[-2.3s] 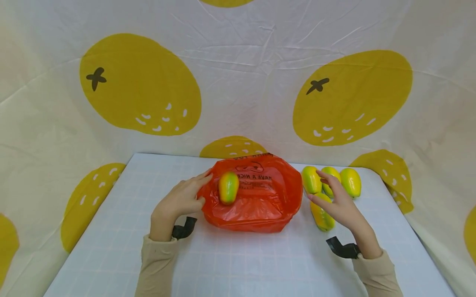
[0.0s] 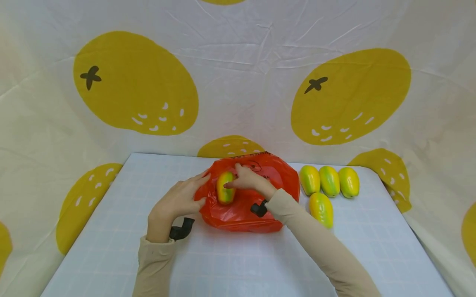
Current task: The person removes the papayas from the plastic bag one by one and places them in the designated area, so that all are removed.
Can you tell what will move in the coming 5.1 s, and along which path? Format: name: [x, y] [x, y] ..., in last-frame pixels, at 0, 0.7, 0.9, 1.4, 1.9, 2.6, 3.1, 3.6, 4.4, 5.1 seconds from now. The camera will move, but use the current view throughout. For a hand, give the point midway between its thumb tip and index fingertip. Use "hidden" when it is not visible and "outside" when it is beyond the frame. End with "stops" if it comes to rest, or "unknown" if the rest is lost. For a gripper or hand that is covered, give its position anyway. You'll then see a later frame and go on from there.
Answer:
yellow-green papaya: [225, 187] [224, 186] [224, 186] [226, 184] [231, 180] [237, 180] [246, 182] [262, 186] [307, 188] [342, 186]
right hand: [229, 175] [223, 185] [224, 186] [226, 182] [230, 181] [235, 179] [245, 181] [261, 187] [311, 188] [347, 189]

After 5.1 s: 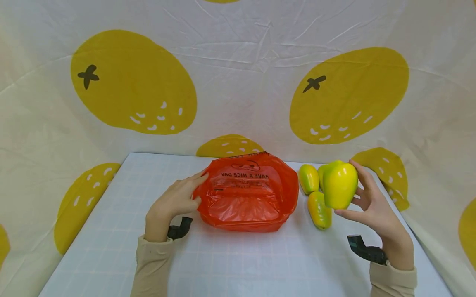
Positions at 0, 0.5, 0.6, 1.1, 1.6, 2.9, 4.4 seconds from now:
yellow-green papaya: [340, 185] [351, 188] [353, 189] [351, 197] [348, 205] [341, 210] [342, 209]
right hand: [345, 188] [355, 190] [355, 191] [354, 197] [351, 206] [344, 209] [350, 198]

